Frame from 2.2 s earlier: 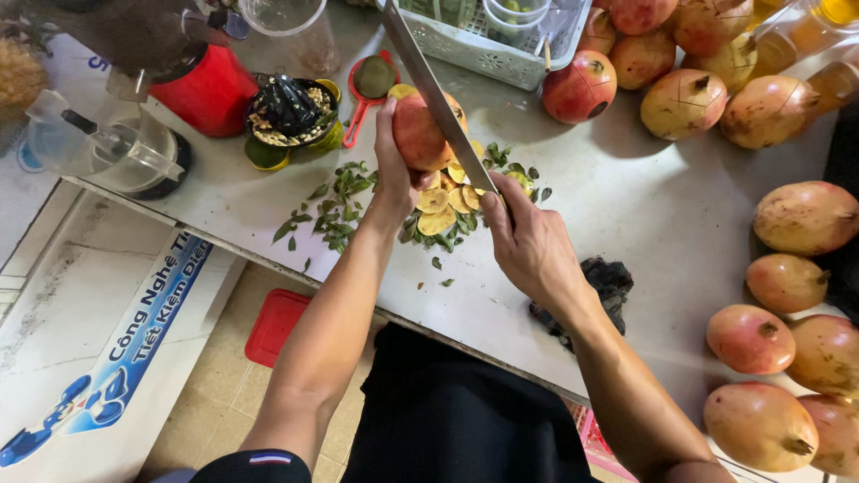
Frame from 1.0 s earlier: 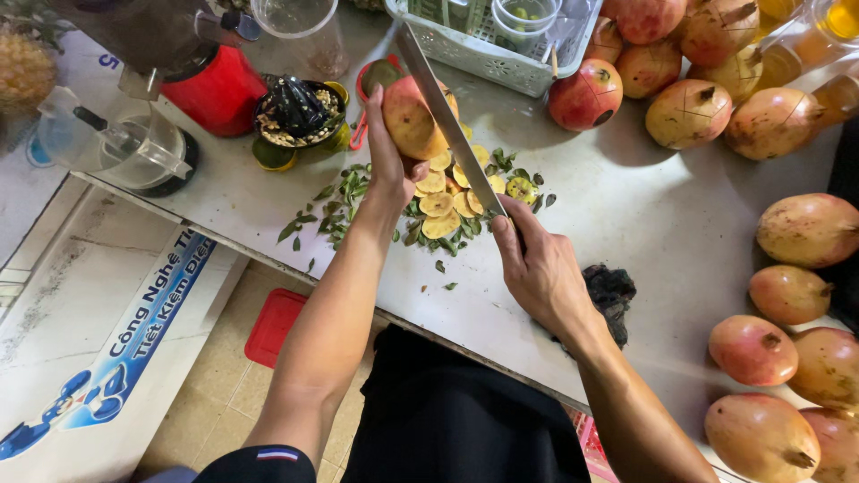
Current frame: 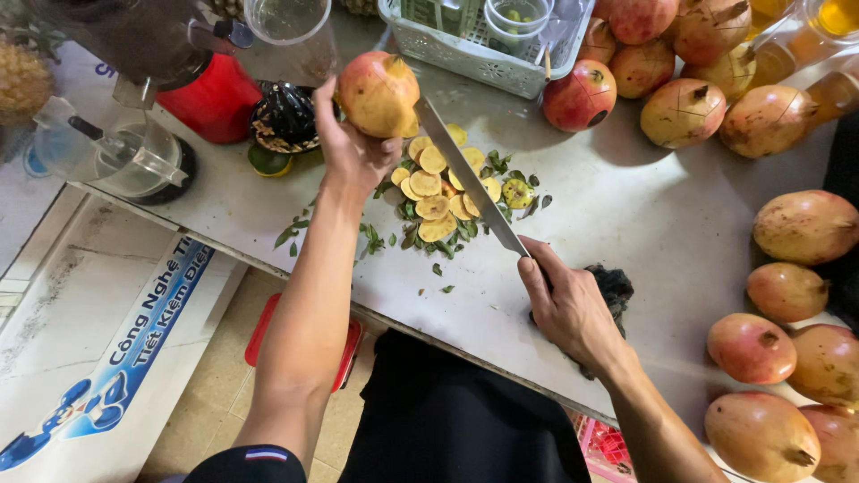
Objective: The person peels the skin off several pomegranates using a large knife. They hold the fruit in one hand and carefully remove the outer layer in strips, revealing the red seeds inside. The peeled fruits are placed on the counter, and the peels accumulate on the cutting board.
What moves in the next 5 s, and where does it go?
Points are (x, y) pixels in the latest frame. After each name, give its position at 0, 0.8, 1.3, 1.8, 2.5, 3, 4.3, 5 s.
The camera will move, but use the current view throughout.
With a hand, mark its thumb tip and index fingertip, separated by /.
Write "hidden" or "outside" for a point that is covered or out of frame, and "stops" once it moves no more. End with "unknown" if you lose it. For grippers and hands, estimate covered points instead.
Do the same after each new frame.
large knife with wooden handle: (483, 201) (461, 161) (462, 167) (452, 165) (468, 189) (473, 206) stops
medium pink-orange pomegranate: (378, 94) (418, 129) (417, 134) (409, 135) (363, 105) (509, 144) (650, 155) (638, 141)
large yellow-pink speckled pomegranate: (805, 225) (805, 225) (805, 225) (805, 225) (805, 225) (805, 225) (805, 225) (779, 227)
left hand: (324, 81)/(395, 96) (377, 97)/(420, 116) (383, 99)/(420, 130) (376, 99)/(415, 124) (312, 90)/(365, 91) (478, 111)/(521, 103) (613, 149)/(616, 146) (664, 204)/(667, 211)
right hand: (522, 261)/(518, 237) (493, 226)/(494, 207) (492, 228)/(494, 207) (487, 225)/(488, 203) (486, 240)/(502, 198) (529, 217)/(591, 139) (645, 171)/(742, 137) (737, 241)/(845, 198)

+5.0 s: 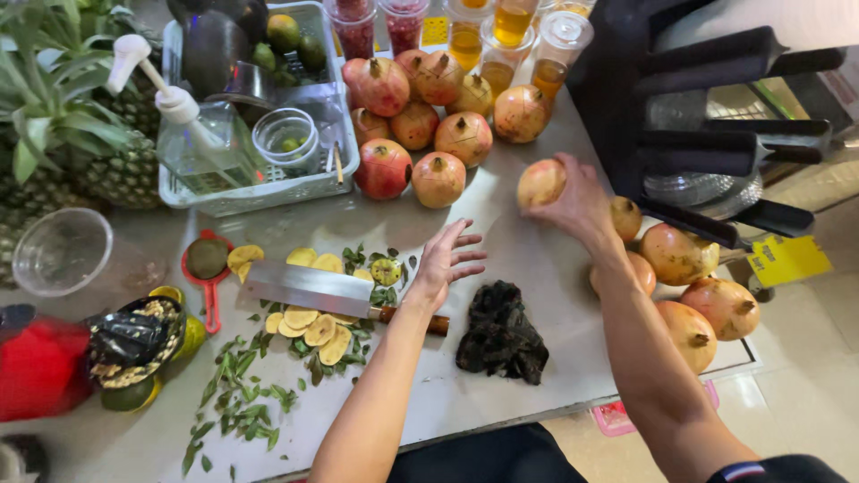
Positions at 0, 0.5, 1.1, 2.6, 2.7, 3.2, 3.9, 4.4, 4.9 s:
large knife with wooden handle: (344, 297) (353, 293) (300, 285) (321, 281) (308, 279) (294, 280) (347, 302) (318, 268) (306, 267)
large yellow-pink speckled pomegranate: (542, 185) (275, 301) (237, 321) (185, 298) (197, 298) (223, 293) (182, 286) (200, 270) (230, 274)
left hand: (460, 219)/(471, 218) (213, 324)/(252, 286) (167, 342)/(212, 299) (92, 326)/(175, 276) (111, 324)/(186, 277) (145, 305)/(214, 282) (98, 303)/(177, 274) (126, 295)/(204, 258) (156, 285)/(229, 265)
right hand: (525, 211)/(559, 147) (376, 338)/(359, 286) (332, 353)/(318, 326) (354, 344)/(345, 323) (341, 341)/(332, 318) (323, 342)/(319, 318) (378, 346)/(366, 328) (353, 328)/(346, 308) (336, 326)/(330, 306)

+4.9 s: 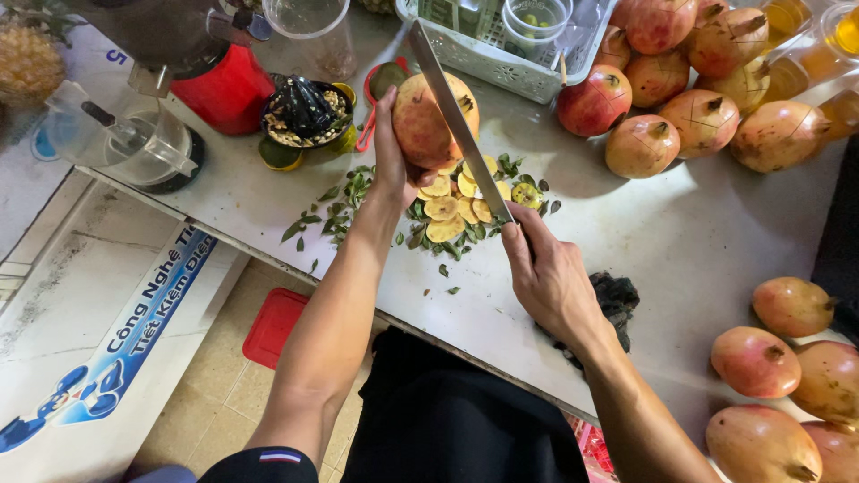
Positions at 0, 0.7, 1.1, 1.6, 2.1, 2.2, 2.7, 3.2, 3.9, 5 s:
large knife with wooden handle: (475, 161) (506, 211) (487, 172) (467, 168) (468, 168) (467, 167) (481, 207) (489, 182) (470, 167) (475, 196)
large yellow-pink speckled pomegranate: (434, 121) (391, 93) (414, 125) (426, 130) (429, 132) (428, 136) (399, 111) (405, 116) (432, 142) (404, 123)
left hand: (385, 88)/(442, 111) (337, 83)/(401, 89) (354, 96)/(416, 99) (375, 99)/(423, 106) (377, 101)/(425, 112) (382, 103)/(428, 112) (350, 83)/(389, 85) (340, 93)/(420, 102) (390, 102)/(441, 126) (342, 96)/(413, 107)
right hand: (507, 226)/(506, 205) (540, 272)/(532, 254) (522, 243)/(516, 222) (504, 236)/(499, 214) (503, 235)/(500, 213) (502, 231)/(499, 211) (517, 264)/(512, 243) (529, 249)/(521, 230) (505, 233)/(503, 214) (489, 251)/(508, 204)

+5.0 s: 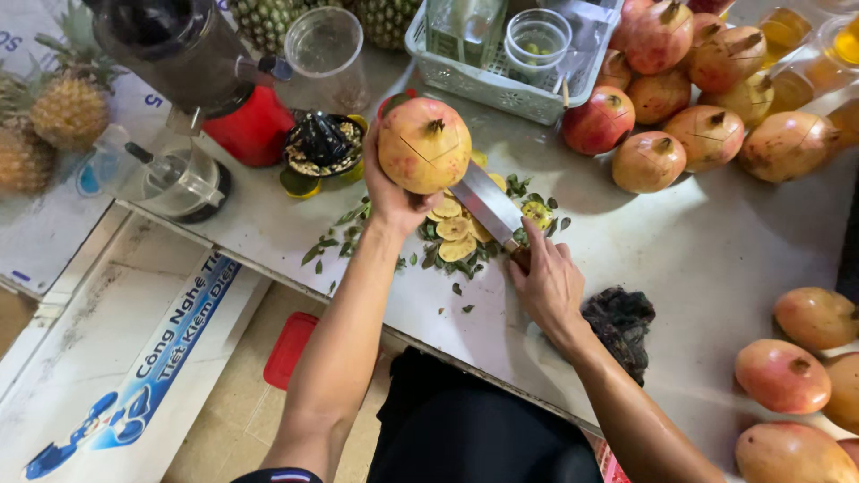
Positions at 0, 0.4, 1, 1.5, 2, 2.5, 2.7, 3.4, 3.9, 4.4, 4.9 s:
large knife with wooden handle: (494, 213) (516, 223) (516, 223) (516, 223) (516, 223) (516, 223) (516, 223) (487, 181) (493, 175) (500, 169) (524, 224)
large yellow-pink speckled pomegranate: (424, 145) (586, 201) outside stops
small yellow-orange pomegranate: (816, 318) (816, 318) (816, 318) (816, 318) (814, 336) (636, 238) (512, 184) (462, 164) (487, 161) (491, 162) (475, 110)
left hand: (367, 121)/(433, 130) (566, 161)/(621, 174) (715, 217)/(713, 227) (735, 201)/(747, 220) (745, 264)/(725, 278) (617, 204)/(648, 234) (486, 146)/(523, 181) (426, 124)/(458, 139) (455, 120)/(481, 139) (464, 118)/(482, 144) (430, 81)/(471, 97)
right hand: (509, 266)/(526, 220) (581, 254)/(673, 170) (838, 206)/outside (827, 209)/outside (814, 321)/outside (606, 251)/(715, 190) (551, 253)/(580, 228) (479, 248)/(490, 222) (482, 239)/(493, 216) (488, 228)/(499, 211) (517, 290)/(524, 270)

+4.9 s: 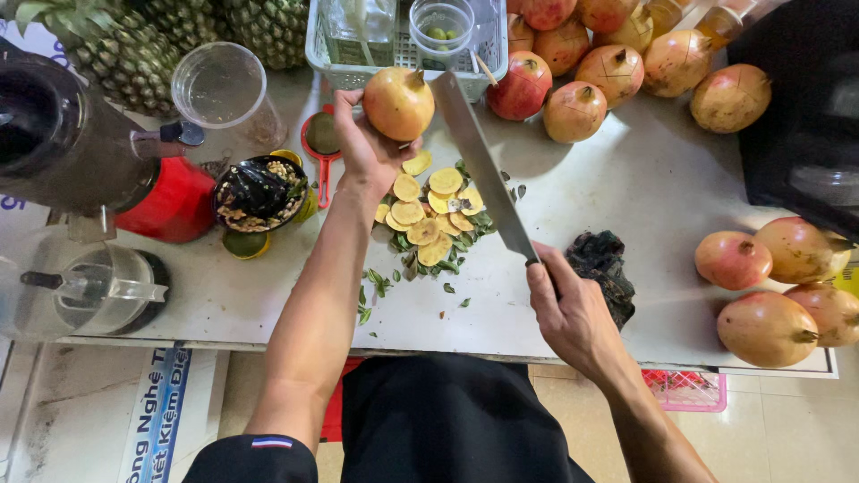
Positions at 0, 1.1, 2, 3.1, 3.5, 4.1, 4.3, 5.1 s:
large knife with wooden handle: (498, 200) (464, 148) (478, 172) (483, 208) (493, 186) (473, 170) (471, 162) (498, 190)
small yellow-orange pomegranate: (399, 103) (440, 148) (420, 125) (399, 107) (406, 116) (431, 132) (438, 139) (406, 107)
left hand: (353, 89)/(400, 92) (410, 117)/(445, 136) (377, 98)/(429, 115) (361, 73)/(408, 100) (357, 96)/(419, 109) (397, 98)/(436, 130) (402, 108)/(439, 132) (358, 85)/(421, 103)
right hand: (531, 266)/(524, 243) (495, 212)/(493, 190) (512, 240)/(509, 214) (516, 259)/(511, 236) (529, 253)/(522, 227) (505, 233)/(500, 208) (504, 225)/(499, 207) (534, 254)/(527, 229)

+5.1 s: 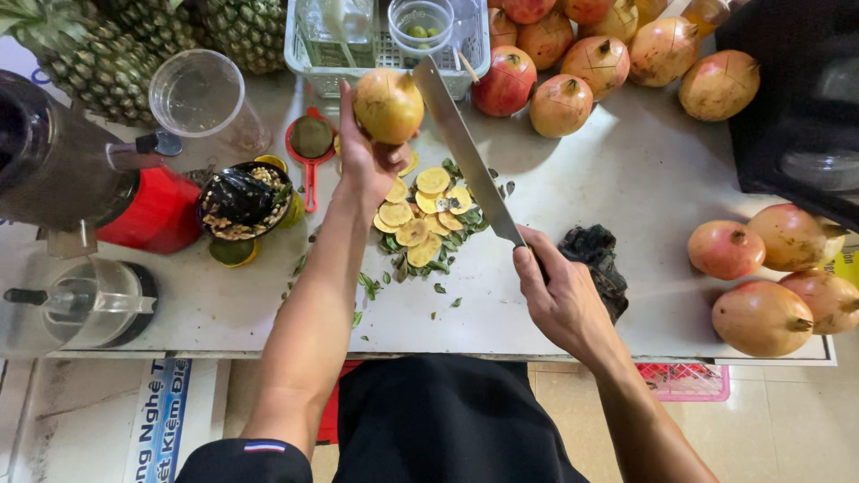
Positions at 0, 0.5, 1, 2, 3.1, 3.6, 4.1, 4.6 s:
large knife with wooden handle: (483, 186) (453, 167) (447, 148) (462, 197) (478, 213) stops
small yellow-orange pomegranate: (388, 106) (408, 135) (418, 144) (344, 108) (670, 130) (650, 97) stops
small pink-red pomegranate: (726, 250) (726, 250) (726, 250) (726, 250) (726, 250) (726, 250) (723, 238) (465, 184)
left hand: (338, 86)/(403, 102) (379, 97)/(425, 134) (391, 108)/(426, 145) (296, 82)/(360, 105) (634, 133)/(629, 144) (633, 149)/(632, 162) (644, 185)/(647, 198) (430, 157)/(481, 164)
right hand: (519, 251)/(513, 225) (485, 231)/(481, 206) (481, 210)/(480, 191) (481, 250)/(487, 221) (660, 141)/(730, 113) (672, 147)/(729, 114) (721, 244)/(770, 209) (529, 223)/(549, 186)

